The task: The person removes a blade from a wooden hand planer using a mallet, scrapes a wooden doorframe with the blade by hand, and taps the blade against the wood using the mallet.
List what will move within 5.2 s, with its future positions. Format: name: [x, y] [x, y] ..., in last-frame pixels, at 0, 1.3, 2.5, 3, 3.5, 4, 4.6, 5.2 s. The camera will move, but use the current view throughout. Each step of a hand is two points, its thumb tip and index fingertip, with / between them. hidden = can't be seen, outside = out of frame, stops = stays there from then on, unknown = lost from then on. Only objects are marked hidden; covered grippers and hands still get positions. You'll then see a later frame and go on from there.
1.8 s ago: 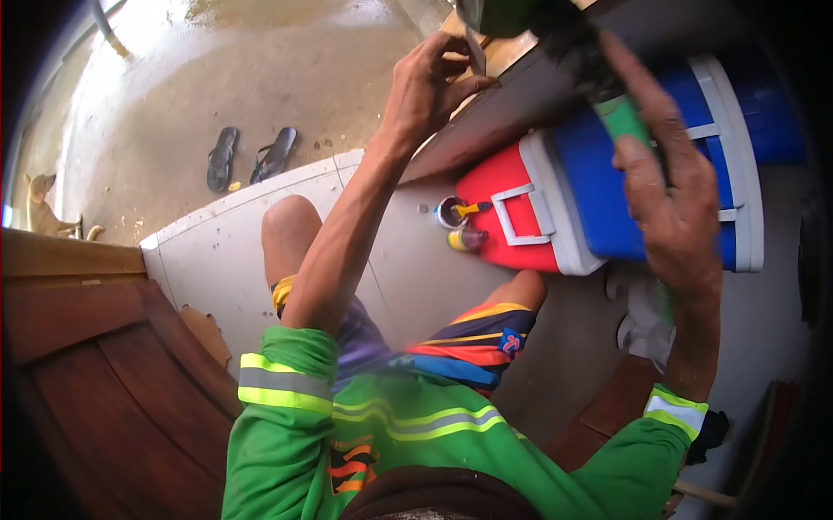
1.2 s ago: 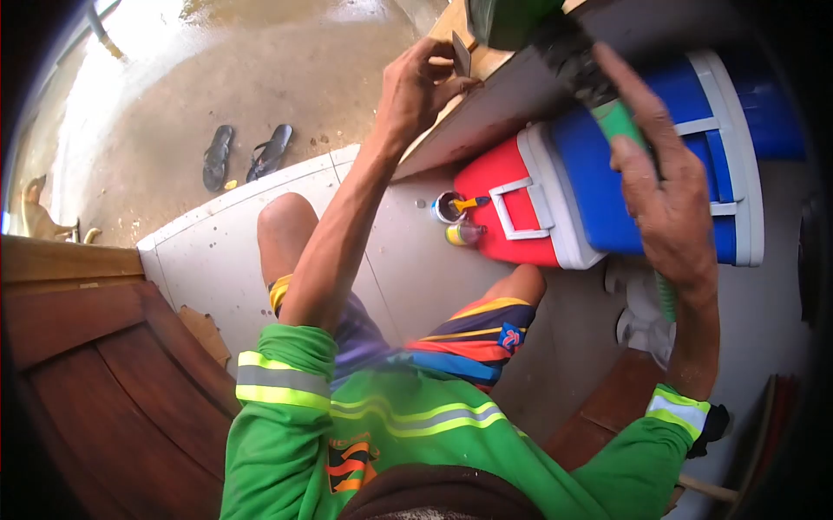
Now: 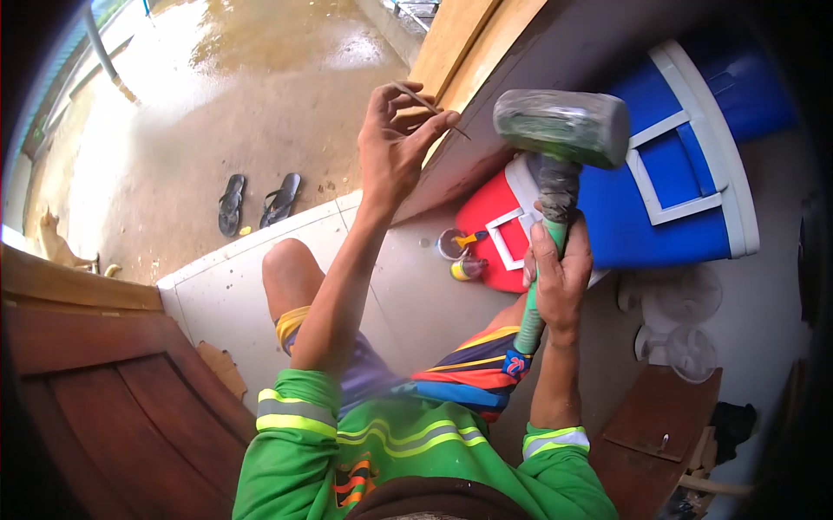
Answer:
green-handled mallet: [556, 208] hidden hidden hidden [538, 118] [588, 102] [529, 128] [530, 127]
flat metal planer blade: [429, 108] [437, 88] [431, 98] [439, 89] [448, 89] [442, 88] [442, 94] [444, 95]
left hand: [453, 116]/[420, 88] [454, 106]/[435, 76] [444, 108]/[426, 79] [448, 107]/[431, 83] [455, 111]/[440, 75] [456, 108]/[435, 78] [452, 113]/[435, 84] [456, 116]/[438, 86]

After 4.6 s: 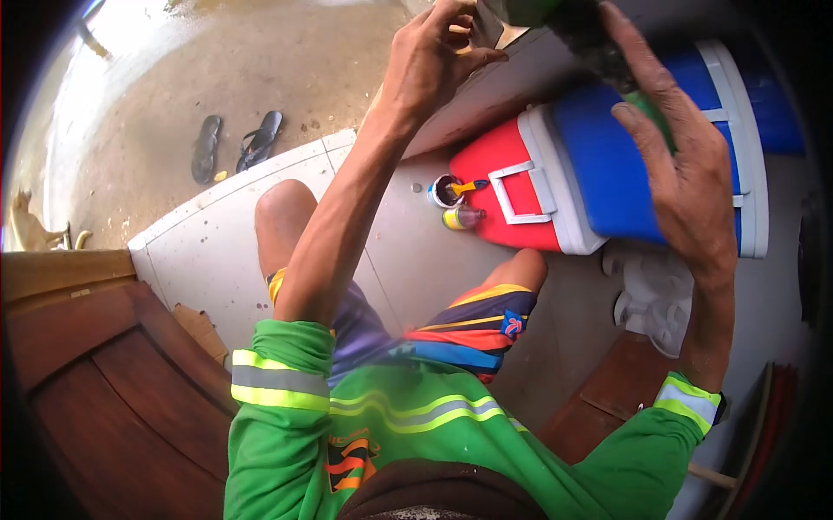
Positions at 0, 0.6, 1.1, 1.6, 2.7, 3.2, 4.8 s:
green-handled mallet: [631, 92] [647, 95] [623, 102] [612, 101] [514, 298] [514, 297] [703, 93]
flat metal planer blade: [488, 26] [491, 27] [488, 33] [474, 35] [500, 19] [488, 36] [523, 9]
left hand: [498, 49]/[480, 14] [502, 53]/[484, 16] [496, 63]/[478, 22] [480, 66]/[466, 32] [511, 50]/[500, 6] [500, 63]/[488, 22] [539, 36]/outside
right hand: [624, 113]/[619, 15] [630, 98]/outside [631, 127]/[626, 27] [604, 120]/[592, 44] [509, 312]/[524, 286] [511, 309]/[522, 283] [720, 142]/[717, 62]

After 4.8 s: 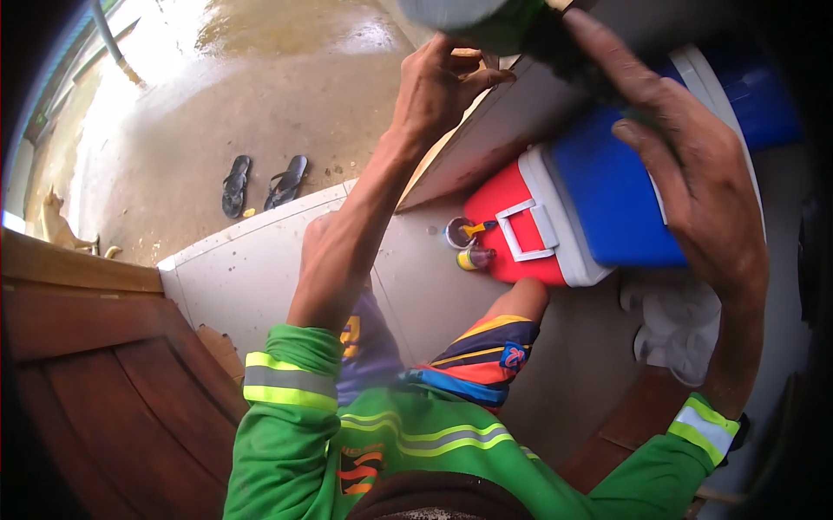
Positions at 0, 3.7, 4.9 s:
green-handled mallet: [612, 94] hidden [567, 88]
flat metal planer blade: [491, 60] [474, 66] [477, 73]
left hand: [506, 81]/[485, 42] [492, 80]/[466, 45] [483, 90]/[466, 54]

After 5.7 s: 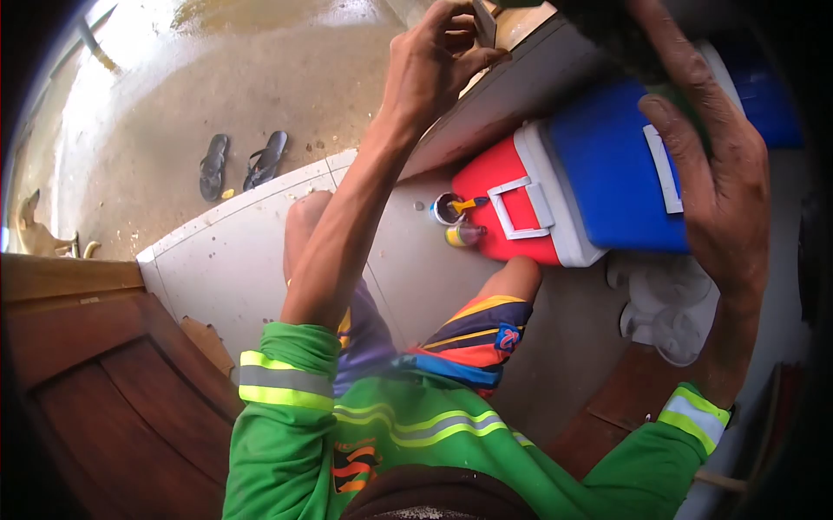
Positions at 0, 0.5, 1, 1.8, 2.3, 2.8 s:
green-handled mallet: [664, 86] [646, 84] [617, 89] [425, 268] [419, 273] [508, 255]
flat metal planer blade: [484, 23] [477, 24] [473, 31] [370, 198] [458, 229] [473, 166]
left hand: [505, 48]/[484, 11] [493, 50]/[472, 11] [484, 63]/[465, 24] [378, 205]/[365, 176] [444, 233]/[471, 220] [454, 165]/[471, 126]
right hand: [648, 107]/[632, 36] [643, 114]/[622, 48] [613, 111]/[577, 33] [420, 263]/[421, 260] [409, 259]/[416, 256] [478, 184]/[463, 174]

